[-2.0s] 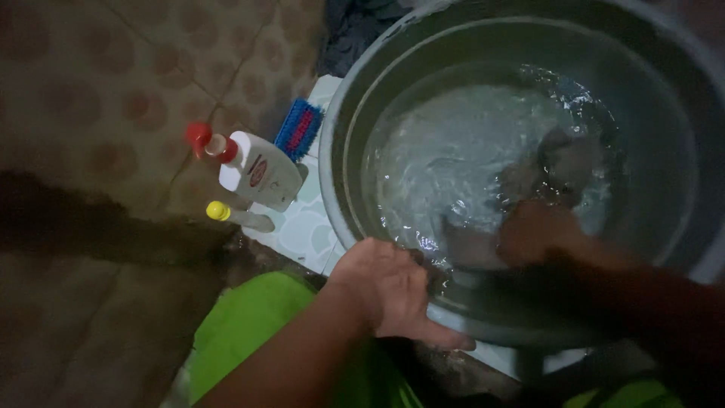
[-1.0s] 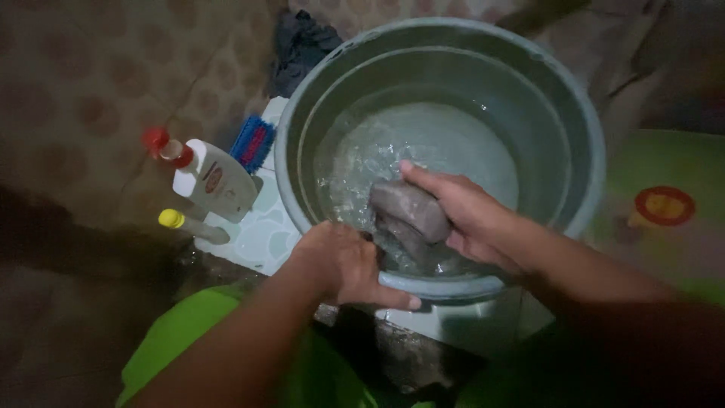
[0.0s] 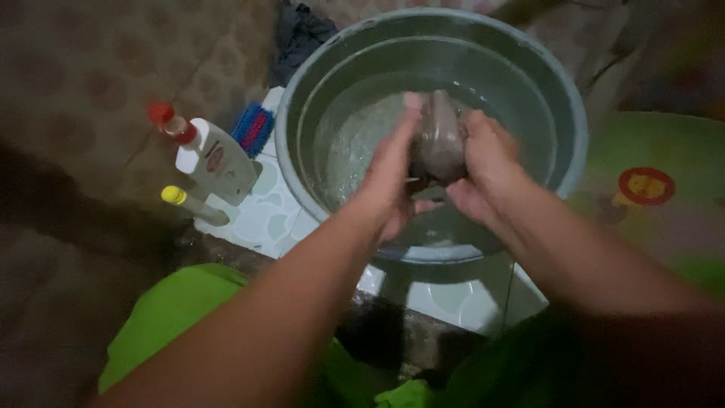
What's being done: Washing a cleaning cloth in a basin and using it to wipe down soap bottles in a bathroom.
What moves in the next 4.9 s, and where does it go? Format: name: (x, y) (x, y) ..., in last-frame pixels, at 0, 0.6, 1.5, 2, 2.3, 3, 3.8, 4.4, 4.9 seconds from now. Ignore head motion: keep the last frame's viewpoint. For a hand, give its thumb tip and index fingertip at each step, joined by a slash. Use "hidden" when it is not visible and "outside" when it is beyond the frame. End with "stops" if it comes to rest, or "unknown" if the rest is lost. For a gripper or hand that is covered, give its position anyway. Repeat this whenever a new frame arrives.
grey-brown cleaning cloth: (437, 138) (423, 149) (360, 143) (332, 96) (310, 101) (308, 122) (282, 116) (269, 116) (272, 124)
grey-green plastic basin: (431, 136) (431, 136) (435, 131) (433, 130) (432, 130) (425, 129) (441, 115) (419, 110) (417, 108)
left hand: (402, 101)/(423, 130) (404, 116)/(397, 140) (348, 180)/(370, 144) (322, 143)/(340, 101) (315, 113)/(295, 57) (314, 122)/(270, 78) (285, 107)/(246, 82) (273, 104)/(236, 84) (273, 115)/(236, 99)
right hand: (468, 115)/(446, 118) (436, 114)/(437, 122) (349, 227)/(380, 238) (356, 222)/(381, 241) (468, 187)/(466, 165) (541, 155)/(568, 142) (559, 103)/(564, 109) unknown

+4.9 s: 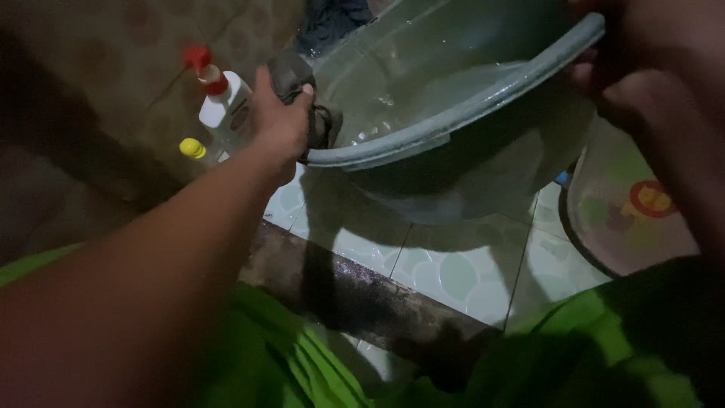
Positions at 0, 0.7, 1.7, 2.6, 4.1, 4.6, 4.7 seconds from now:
grey-brown cleaning cloth: (304, 100) (305, 107) (301, 119) (315, 162) (307, 161) (307, 171) (308, 170)
grey-green plastic basin: (453, 96) (451, 93) (458, 85) (424, 85) (407, 82) (396, 85) (392, 86)
left hand: (307, 90)/(271, 70) (315, 98)/(290, 73) (311, 118)/(279, 97) (319, 157)/(302, 144) (320, 164)/(308, 156) (323, 174)/(312, 163) (325, 173)/(314, 162)

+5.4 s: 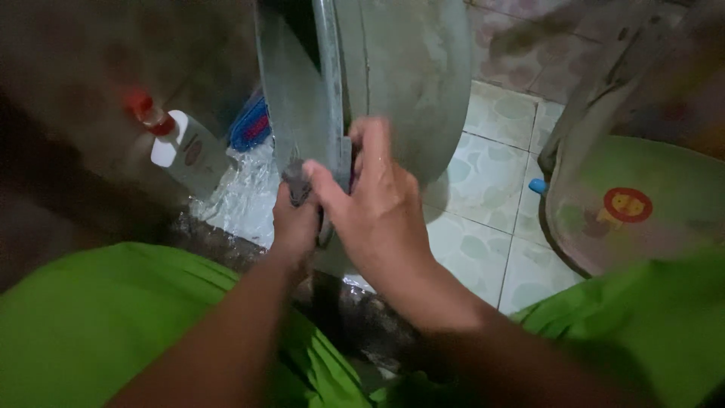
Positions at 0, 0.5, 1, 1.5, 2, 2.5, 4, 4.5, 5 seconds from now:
grey-brown cleaning cloth: (297, 179) (306, 170) hidden hidden hidden (331, 139) (387, 119) (384, 129) (386, 115)
grey-green plastic basin: (365, 91) (385, 99) (421, 97) (421, 97) (422, 93) (446, 76) (466, 93) (467, 90) (453, 100)
left hand: (321, 185)/(310, 175) (326, 180)/(321, 169) (341, 171)/(374, 176) (356, 183)/(378, 185) (372, 167)/(393, 173) (336, 136)/(320, 126) (381, 102)/(366, 87) (378, 107)/(369, 103) (396, 119)/(362, 78)
right hand: (315, 167)/(352, 147) (322, 197)/(340, 190) (330, 186)/(351, 181) (330, 186)/(354, 179) (343, 176)/(365, 168) (397, 123)/(418, 125) (503, 175)/(490, 176) (501, 173)/(486, 185) (436, 127)/(409, 155)

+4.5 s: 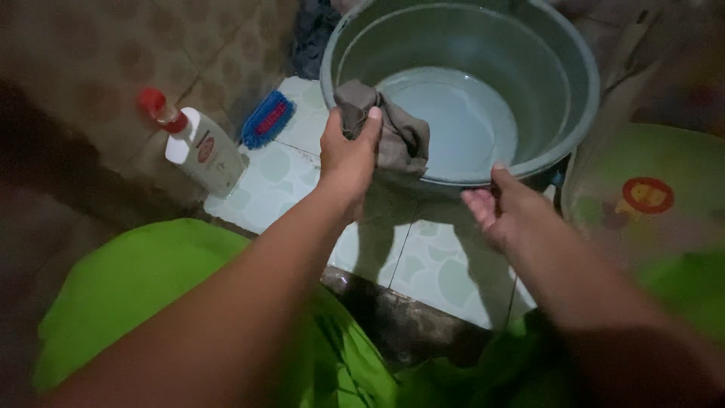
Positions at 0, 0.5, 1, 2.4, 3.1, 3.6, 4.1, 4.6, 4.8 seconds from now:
grey-brown cleaning cloth: (383, 130) (385, 116) (361, 126) (320, 176) (291, 197) (283, 261) (237, 295) (216, 319) (218, 322)
grey-green plastic basin: (460, 91) (447, 101) stops
left hand: (377, 109)/(367, 106) (394, 120)/(359, 83) (354, 122)/(363, 79) (144, 266)/(156, 272) (193, 202)/(202, 198) (234, 295)/(229, 284) (193, 339)/(202, 328) (212, 364)/(204, 354) (230, 387)/(206, 369)
right hand: (498, 167)/(484, 180) (433, 125)/(408, 155) (385, 88)/(355, 104) (325, 155)/(308, 164) (292, 176)/(287, 188) (283, 249)/(274, 255) (236, 283)/(232, 291) (213, 305)/(214, 304) (216, 303)/(215, 304)

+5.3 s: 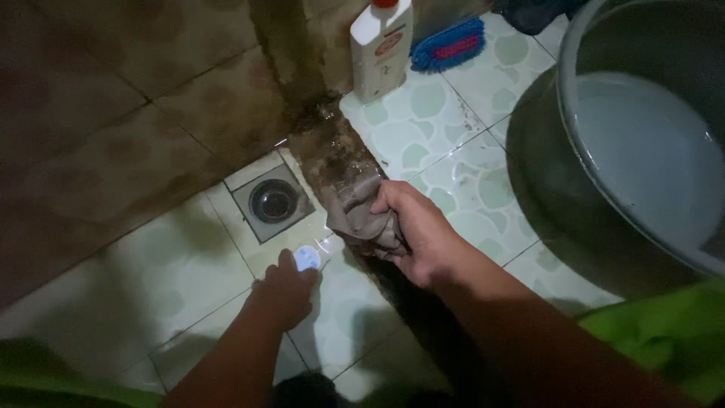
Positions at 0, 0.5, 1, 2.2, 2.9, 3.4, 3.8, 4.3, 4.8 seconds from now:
grey-brown cleaning cloth: (362, 218) (369, 215) (382, 213) (526, 56) (520, 35) (566, 9) outside (534, 127) (648, 64)
small bottle with yellow cap: (304, 266) (299, 272) (300, 268) (434, 101) (487, 80) (489, 5) (542, 31) (519, 82) (564, 133)
left hand: (304, 300)/(314, 276) (314, 326)/(310, 317) (326, 311)/(318, 307) (415, 67)/(422, 58) outside/(504, 20) outside outside outside/(543, 45) (522, 34)/(542, 86)
right hand: (376, 205)/(371, 192) (385, 206)/(377, 187) (399, 207)/(391, 187) (574, 43)/(570, 21) (529, 70)/(535, 1) (593, 12)/outside (550, 16)/outside (514, 171)/(525, 118) (666, 82)/outside

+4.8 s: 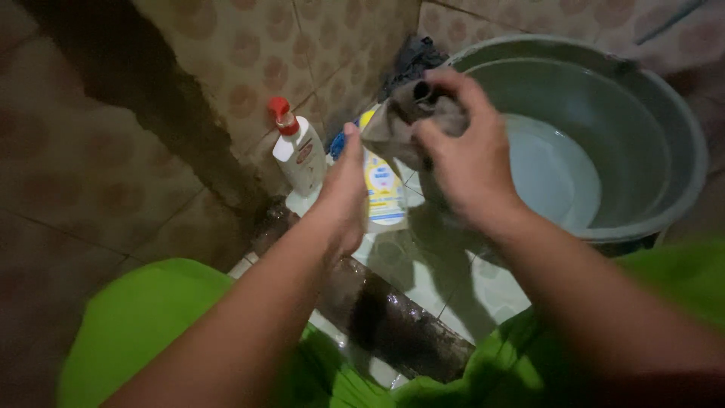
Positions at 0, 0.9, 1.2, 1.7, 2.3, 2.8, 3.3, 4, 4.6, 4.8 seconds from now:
grey-brown cleaning cloth: (410, 122) (425, 139) (414, 154) (416, 170) (380, 76) (399, 152) (392, 101) (387, 131) (387, 128) (390, 133)
small bottle with yellow cap: (382, 176) (356, 150) (352, 143) (328, 124) (360, 127) (346, 122) (379, 134) (362, 128) (360, 112) (359, 105)
left hand: (345, 127)/(385, 147) (384, 114)/(372, 130) (381, 142)/(362, 132) (299, 94)/(341, 110) (343, 99)/(359, 89) (342, 104)/(343, 108) (357, 87)/(369, 93) (318, 84)/(365, 90) (361, 83)/(357, 78) (370, 88)/(351, 74)
right hand: (422, 129)/(435, 86) (469, 98)/(425, 111) (420, 153)/(408, 141) (429, 128)/(418, 148) (377, 118)/(367, 110) (420, 124)/(407, 120) (397, 72)/(384, 87) (405, 124)/(399, 126) (375, 101)/(380, 77) (391, 92)/(401, 73)

